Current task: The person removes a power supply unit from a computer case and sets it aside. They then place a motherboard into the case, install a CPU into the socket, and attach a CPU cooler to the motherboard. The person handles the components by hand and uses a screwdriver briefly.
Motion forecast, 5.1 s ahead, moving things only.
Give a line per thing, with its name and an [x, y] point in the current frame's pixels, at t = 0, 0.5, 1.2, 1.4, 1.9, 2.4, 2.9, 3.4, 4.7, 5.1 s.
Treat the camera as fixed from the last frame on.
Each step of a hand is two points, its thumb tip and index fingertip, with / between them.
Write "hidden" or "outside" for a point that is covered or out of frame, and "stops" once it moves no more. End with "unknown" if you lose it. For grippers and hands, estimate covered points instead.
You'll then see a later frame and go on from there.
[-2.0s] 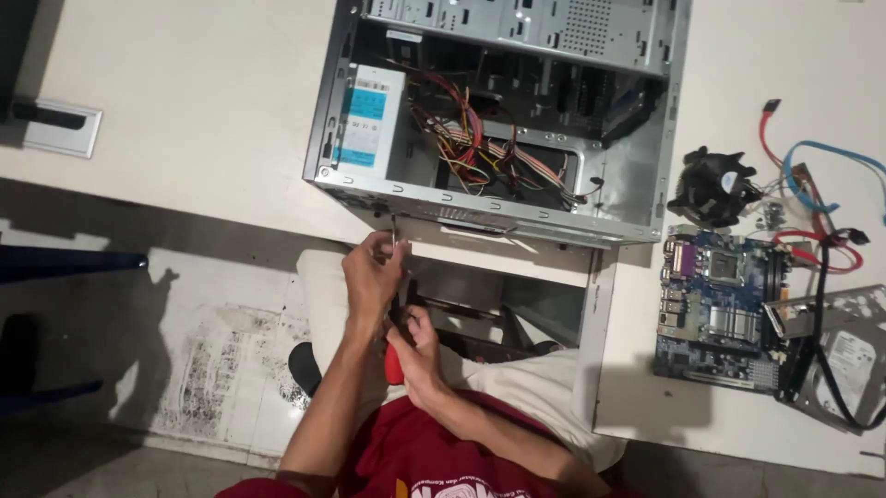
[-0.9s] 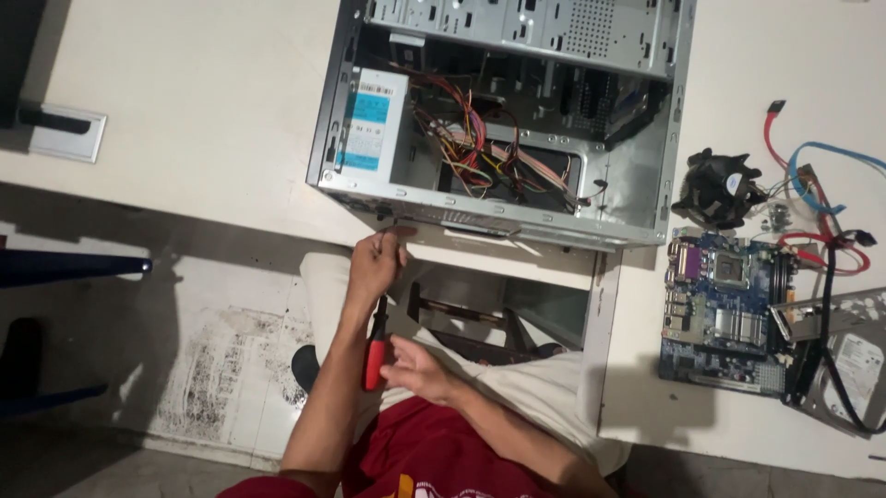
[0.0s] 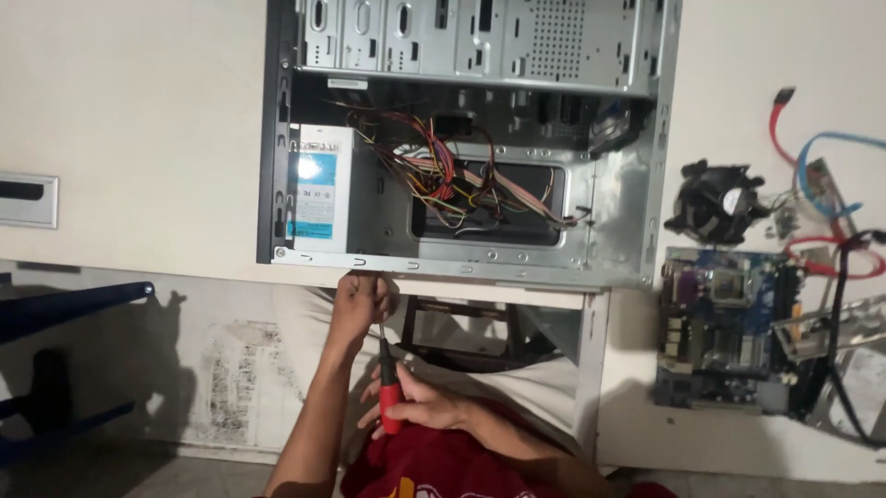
red-handled screwdriver: [388, 371] [376, 376] [390, 374] [380, 375] [376, 375] [371, 373] [382, 366] [390, 358] [613, 367] outside
left hand: [376, 270]/[368, 303] [368, 275]/[371, 302] [367, 282]/[377, 307] [362, 283]/[379, 306] [364, 283]/[383, 308] [359, 285]/[369, 283] [355, 282]/[352, 267] [356, 284]/[344, 295] [541, 386]/[557, 351] [534, 384]/[552, 381]
right hand: [383, 411]/[373, 380] [374, 415]/[362, 388] [380, 417]/[371, 395] [382, 421]/[368, 394] [375, 433]/[370, 396] [363, 434]/[373, 392] [366, 416]/[374, 384] [383, 380]/[385, 380] [572, 364]/[574, 354] [817, 239]/[839, 223]

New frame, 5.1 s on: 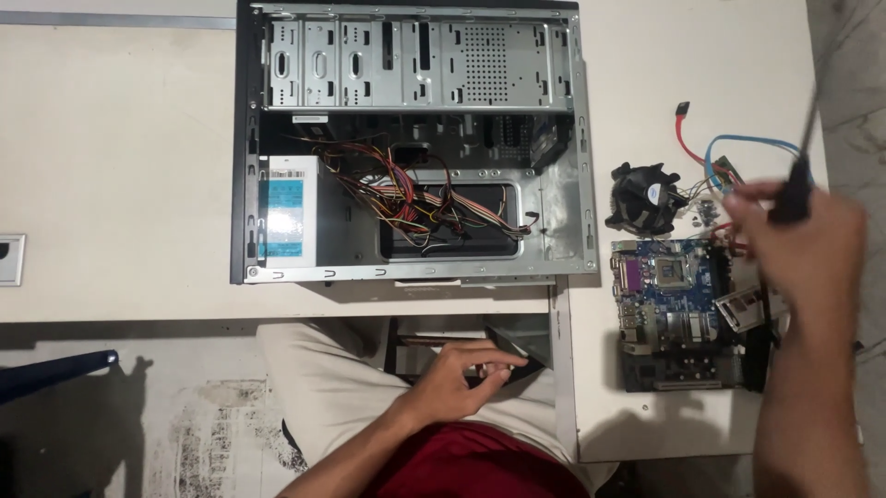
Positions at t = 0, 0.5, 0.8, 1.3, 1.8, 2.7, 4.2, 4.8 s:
red-handled screwdriver: [796, 187] [707, 146] [708, 155] [700, 68] [653, 55] [663, 72] stops
left hand: [508, 370]/[525, 365] [498, 371]/[516, 371] [499, 373]/[517, 372] [494, 373]/[512, 372] [481, 367]/[499, 367] [298, 241]/[248, 181] [330, 309]/[287, 286] [338, 305]/[330, 316]
right hand: [732, 207]/[747, 192] [678, 171]/[694, 179] [687, 182]/[698, 183] [684, 94]/[697, 80] [631, 75]/[660, 62] [363, 121]/[361, 73] [311, 168]/[309, 154] [330, 161]/[333, 165]

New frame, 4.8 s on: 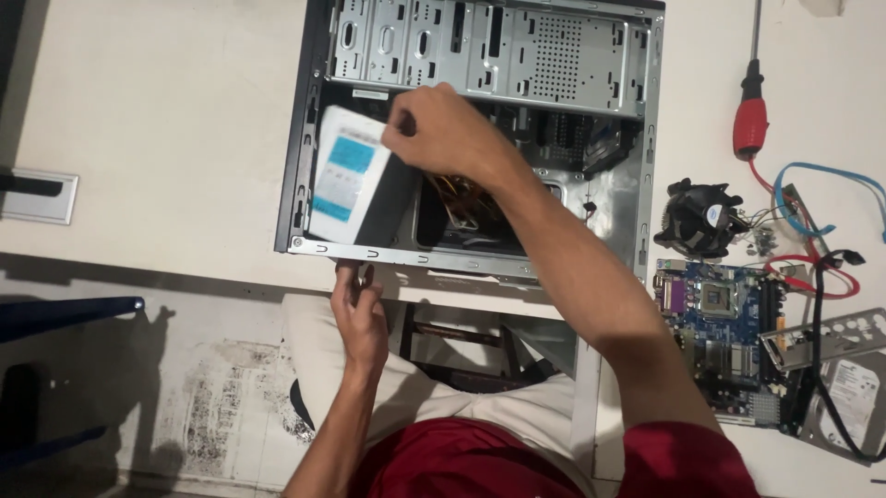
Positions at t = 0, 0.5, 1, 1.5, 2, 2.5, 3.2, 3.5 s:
grey power supply unit: [354, 177] [402, 169] [395, 180] [414, 121] [587, 77] [513, 71] [498, 58] [492, 58]
left hand: [376, 285]/[367, 295] [385, 277]/[378, 234] [369, 273]/[365, 265] [339, 240]/[326, 244] [545, 99]/[517, 17] [424, 51]/[420, 1] [408, 33]/outside [423, 28]/[423, 8]
right hand: [389, 140]/[391, 144] [473, 149]/[417, 110] [430, 210]/[375, 142] [443, 183]/[462, 63] [653, 70]/outside outside/[656, 22] [440, 173]/[430, 143] [446, 186]/[424, 165]

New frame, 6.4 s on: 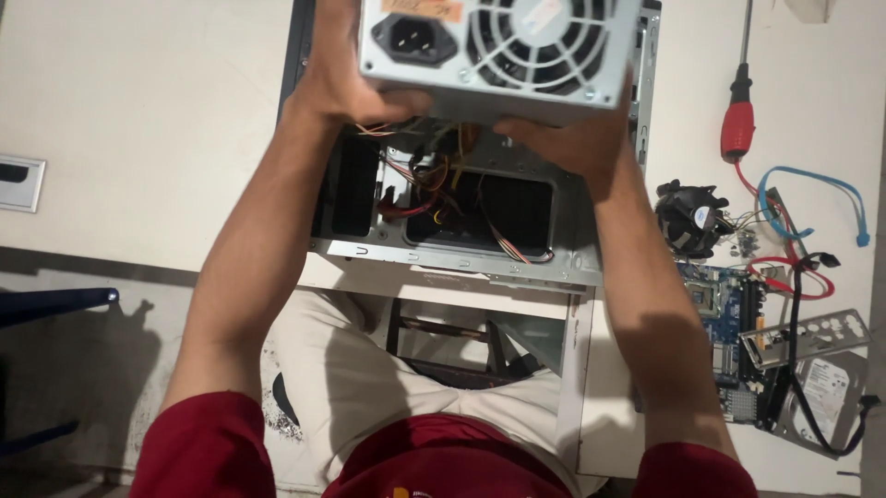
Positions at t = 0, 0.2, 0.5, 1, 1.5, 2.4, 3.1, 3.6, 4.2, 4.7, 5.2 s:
grey power supply unit: [496, 53] [470, 54] [465, 65] [633, 67] [572, 103] [454, 176] [467, 172] [423, 150] [351, 165] [357, 163] [190, 133]
right hand: [499, 124]/[531, 53] [486, 126]/[537, 29] [497, 129]/[545, 32] [694, 98]/[675, 109] [616, 173]/[653, 83] [510, 221]/[515, 138] [512, 221]/[518, 140] [453, 215]/[464, 101] [361, 219]/[359, 122] [371, 220]/[372, 86] [611, 294]/[621, 240]

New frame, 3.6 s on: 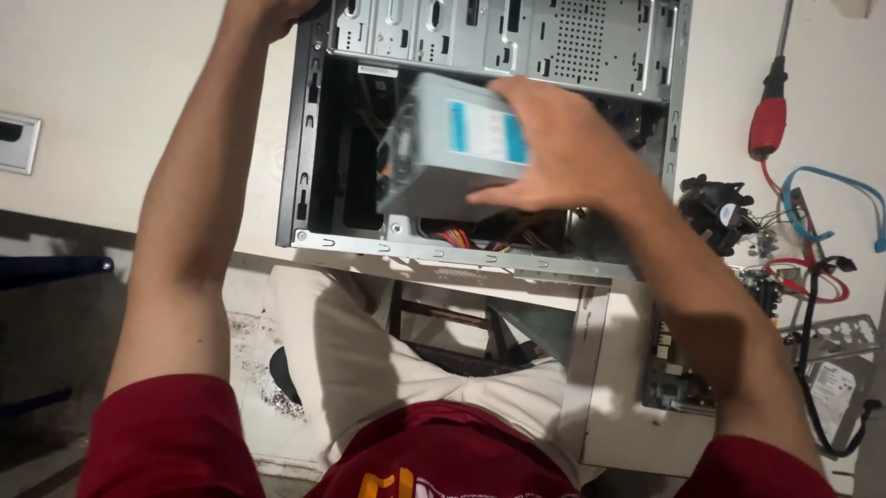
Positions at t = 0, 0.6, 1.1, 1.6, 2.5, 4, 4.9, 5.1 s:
grey power supply unit: [454, 147] [370, 154] [380, 156] [537, 52] stops
open computer case: [482, 127] [479, 126] [482, 124] [478, 124] [287, 103] [252, 114] [255, 124] [222, 114]
blue motherboard: [699, 353] [699, 353] [699, 353] [699, 353] [699, 353] [717, 342] stops
left hand: [338, 134]/[330, 104] [387, 65]/[362, 14] [387, 43]/outside [341, 212]/[319, 122] unknown
right hand: [470, 209]/[488, 88] [373, 208]/[375, 106] [386, 211]/[392, 69] [628, 295]/[640, 240] [438, 276]/[472, 215] [639, 346]/[713, 320] [642, 337]/[704, 317] [641, 338]/[703, 318]

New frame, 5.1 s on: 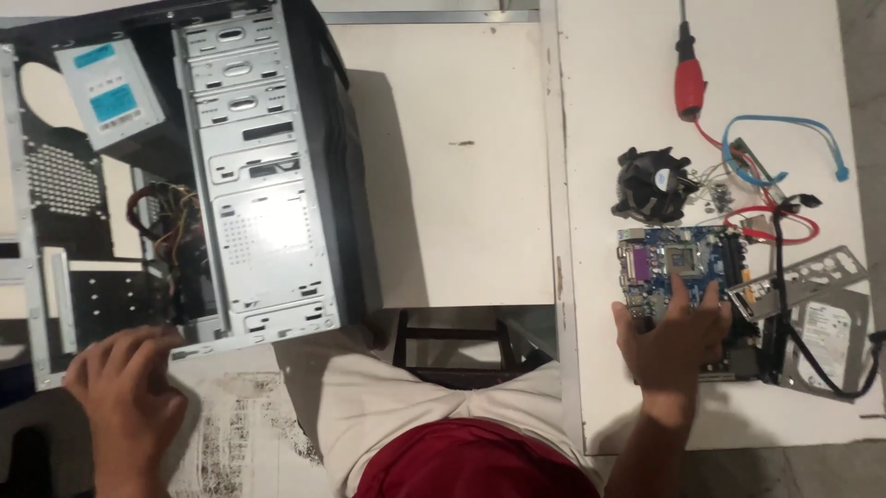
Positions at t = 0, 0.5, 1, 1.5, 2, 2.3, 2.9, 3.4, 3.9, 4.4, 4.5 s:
open computer case: [187, 180] [190, 182] [263, 173] [419, 162] stops
blue motherboard: [685, 302] [684, 301] [684, 302] [682, 298] [668, 308] [668, 321] outside [603, 231] [511, 243] [500, 245] [497, 246]
left hand: [155, 379]/[178, 346] [265, 245]/[205, 211] [343, 239]/[285, 195] [498, 259]/[444, 193] [493, 265]/[444, 179] [480, 252]/[464, 169] [496, 261]/[496, 184] [488, 283]/[535, 179] [455, 169]/[469, 180] [436, 153]/[459, 173] [436, 154]/[459, 172]
right hand: [616, 310]/[675, 278] [619, 305]/[674, 278] [620, 305]/[672, 274] [623, 303]/[660, 279] [631, 336]/[680, 288] [647, 360]/[680, 298] outside [585, 311]/[634, 237] [526, 319]/[548, 243] [577, 144]/[579, 112] [562, 136]/[563, 118]

